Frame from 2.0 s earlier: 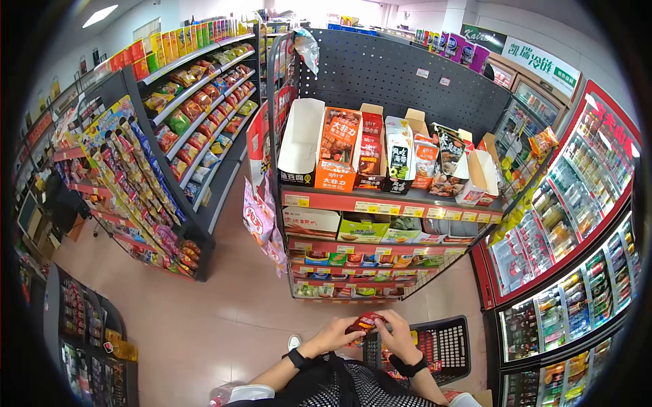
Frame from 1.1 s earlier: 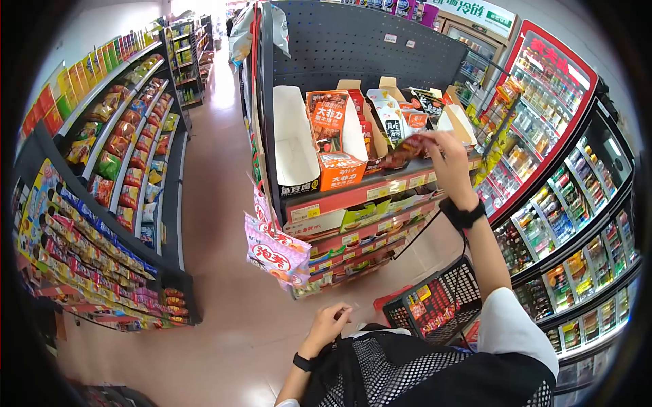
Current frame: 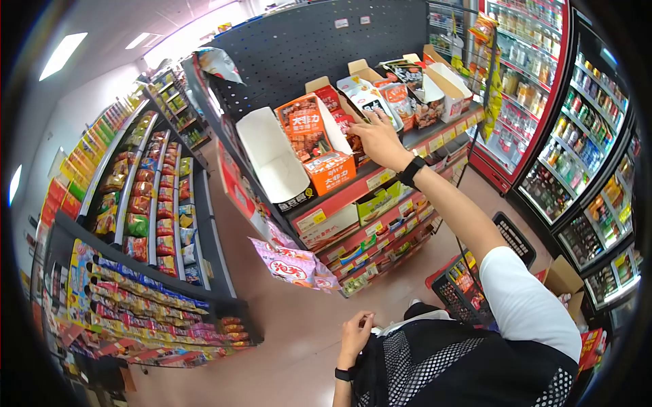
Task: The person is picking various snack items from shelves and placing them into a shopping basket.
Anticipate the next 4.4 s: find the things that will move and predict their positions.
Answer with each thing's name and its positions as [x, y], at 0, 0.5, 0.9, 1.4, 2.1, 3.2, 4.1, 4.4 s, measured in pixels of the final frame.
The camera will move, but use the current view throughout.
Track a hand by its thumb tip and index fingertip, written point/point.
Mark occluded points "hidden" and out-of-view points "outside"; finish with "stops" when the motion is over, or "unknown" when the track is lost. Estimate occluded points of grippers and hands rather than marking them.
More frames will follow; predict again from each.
red snack packet: hidden hidden hidden hidden [482, 288] [475, 292] [444, 339] [417, 365]
red snack packet: hidden hidden hidden hidden [479, 290] [475, 293] [447, 346] [418, 375]
left hand: [371, 315]/[373, 314] [396, 308]/[396, 307] [430, 309]/[428, 306] [463, 290]/[460, 289] [472, 289]/[469, 291] [471, 302]/[469, 301] [426, 365]/[418, 354] [427, 371]/[428, 366]
right hand: [365, 136]/[353, 131] [378, 137]/[364, 127] [484, 212]/[482, 199] [491, 302]/[491, 303] [488, 280]/[488, 278] [478, 290]/[478, 291] [458, 329]/[451, 327] [427, 370]/[417, 368]

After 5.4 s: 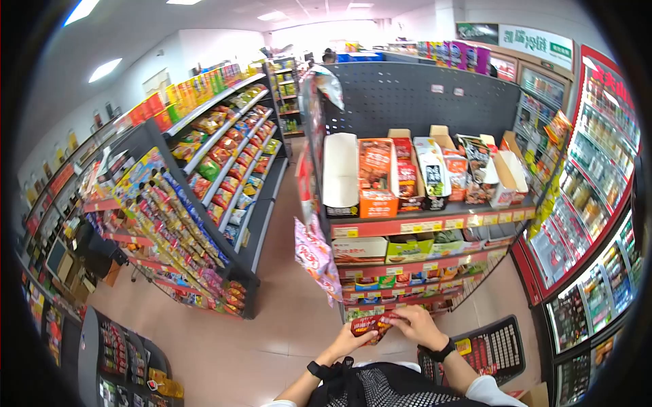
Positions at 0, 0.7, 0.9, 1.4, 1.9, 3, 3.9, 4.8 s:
red snack packet: [379, 325] [423, 170] [411, 172] [406, 173] [407, 174] [407, 174] [407, 174] hidden
red snack packet: [366, 327] [387, 316] [378, 320] [366, 320] [342, 323] [402, 324] [417, 322] [409, 173]
left hand: [376, 332]/[376, 324] [400, 316]/[401, 311] [390, 320]/[391, 316] [378, 320]/[379, 315] [349, 322]/[351, 320] [405, 328]/[406, 325] [423, 329]/[424, 324] [359, 315]/[364, 315]
right hand: [393, 320]/[394, 315] [439, 158]/[438, 152] [422, 161]/[419, 154] [417, 168]/[410, 161] [409, 184]/[409, 167] [421, 324]/[422, 315] [439, 316]/[438, 309] [407, 171]/[407, 163]

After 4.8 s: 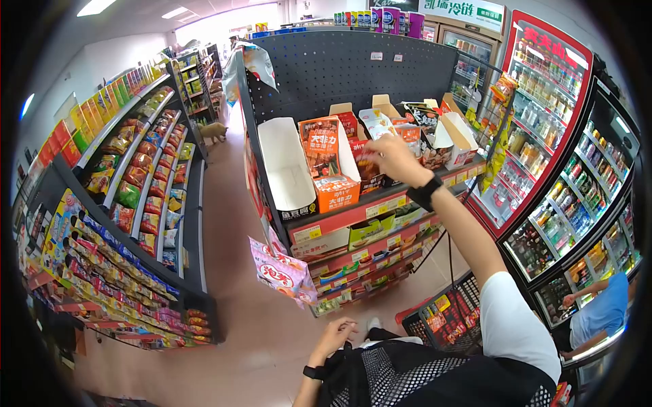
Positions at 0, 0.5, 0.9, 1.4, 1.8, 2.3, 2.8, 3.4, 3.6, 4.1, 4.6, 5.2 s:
red snack packet: hidden hidden hidden hidden hidden [464, 321] [464, 321] [464, 317] [456, 324] [455, 324] [439, 320] [372, 346]
red snack packet: hidden hidden hidden hidden hidden [456, 327] [456, 327] [456, 327] [453, 329] [452, 328] [435, 323] [364, 353]
left hand: [354, 326]/[357, 324] [350, 319]/[351, 317] [352, 329]/[355, 326] [367, 334]/[367, 331] [420, 310]/[420, 308] [446, 297]/[443, 298] [431, 315]/[427, 316] [430, 319]/[425, 319] [427, 324]/[422, 324] [421, 327]/[420, 325] [416, 326]/[414, 317] [375, 358]/[376, 353]
right hand: [370, 158]/[368, 148] [368, 158]/[365, 142] [432, 213]/[433, 202] [435, 357]/[436, 356] [455, 325]/[455, 325] [472, 324]/[471, 322] [473, 315]/[482, 306] [473, 311]/[476, 309] [467, 318]/[467, 319] [466, 319]/[465, 320] [453, 316]/[453, 313] [386, 349]/[386, 334]

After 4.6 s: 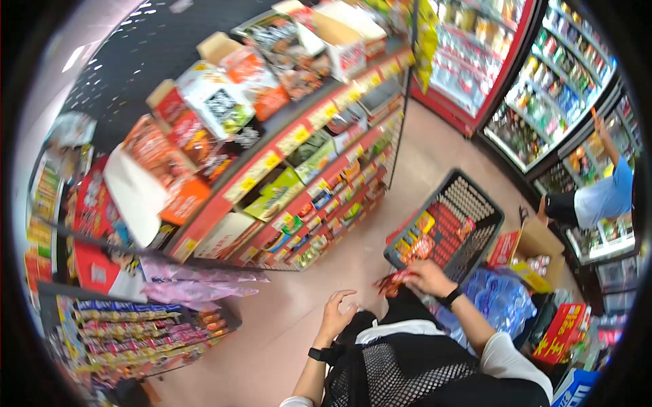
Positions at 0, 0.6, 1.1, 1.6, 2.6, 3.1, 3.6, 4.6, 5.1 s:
red snack packet: [394, 282] [308, 340] [291, 318] [171, 132] [179, 149] [187, 147] [187, 147] [187, 147] hidden
red snack packet: [390, 286] [300, 349] [280, 332] [274, 313] [279, 326] [320, 350] [330, 342] [214, 183] [190, 154]
left hand: [357, 305]/[354, 293] [307, 357]/[311, 349] [287, 348]/[286, 339] [285, 327]/[285, 317] [286, 341]/[289, 333] [324, 365]/[327, 358] [330, 357]/[331, 351] [326, 316]/[327, 305] [314, 326]/[312, 316]
right hand: [406, 281]/[408, 274] [302, 358]/[298, 342] [284, 321]/[283, 310] [144, 119]/[139, 112] [184, 186]/[163, 172] [322, 364]/[319, 351] [333, 356]/[332, 343] [207, 184]/[201, 177] [185, 139]/[167, 138]

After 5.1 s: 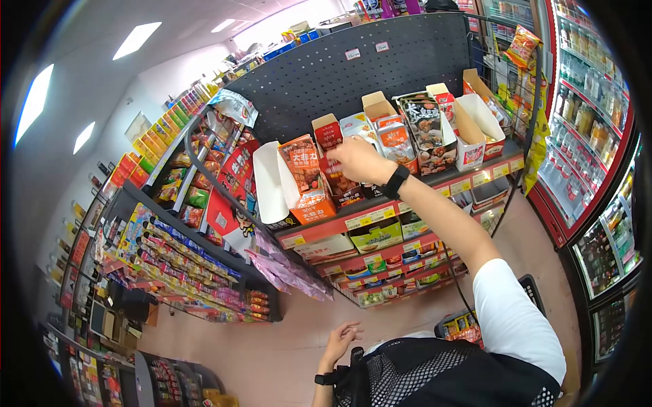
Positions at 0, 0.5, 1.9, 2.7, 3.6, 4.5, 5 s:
red snack packet: [511, 329] [511, 329] [511, 329] [518, 319] [509, 321] [487, 336] [373, 364]
left hand: [356, 329]/[359, 322] [368, 331]/[371, 324] [398, 353]/[404, 348] [421, 353]/[419, 351] [412, 362]/[410, 359] [384, 379]/[384, 373] [360, 374]/[362, 362]
right hand: [345, 164]/[333, 157] [346, 172]/[342, 170] [467, 363]/[472, 359] [521, 318]/[523, 321] [505, 325]/[522, 315] [498, 335]/[502, 328] [373, 369]/[373, 363]

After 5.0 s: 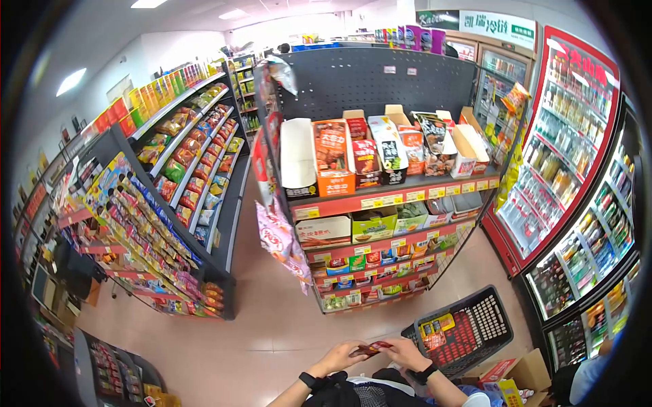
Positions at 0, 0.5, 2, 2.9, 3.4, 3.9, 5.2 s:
red snack packet: [371, 349] [332, 349] [398, 230] [376, 159] [372, 158] [375, 156] hidden
left hand: [366, 355]/[366, 343] [328, 353]/[329, 348] [320, 341]/[322, 341] [315, 297]/[316, 295] [310, 290]/[311, 287] [314, 319]/[318, 317] [383, 345]/[385, 343]
right hand: [381, 349]/[379, 343] [330, 348]/[333, 339] [395, 226]/[394, 219] [364, 149]/[362, 140] [360, 157]/[360, 147] [391, 337]/[397, 339] [454, 333]/[457, 334]

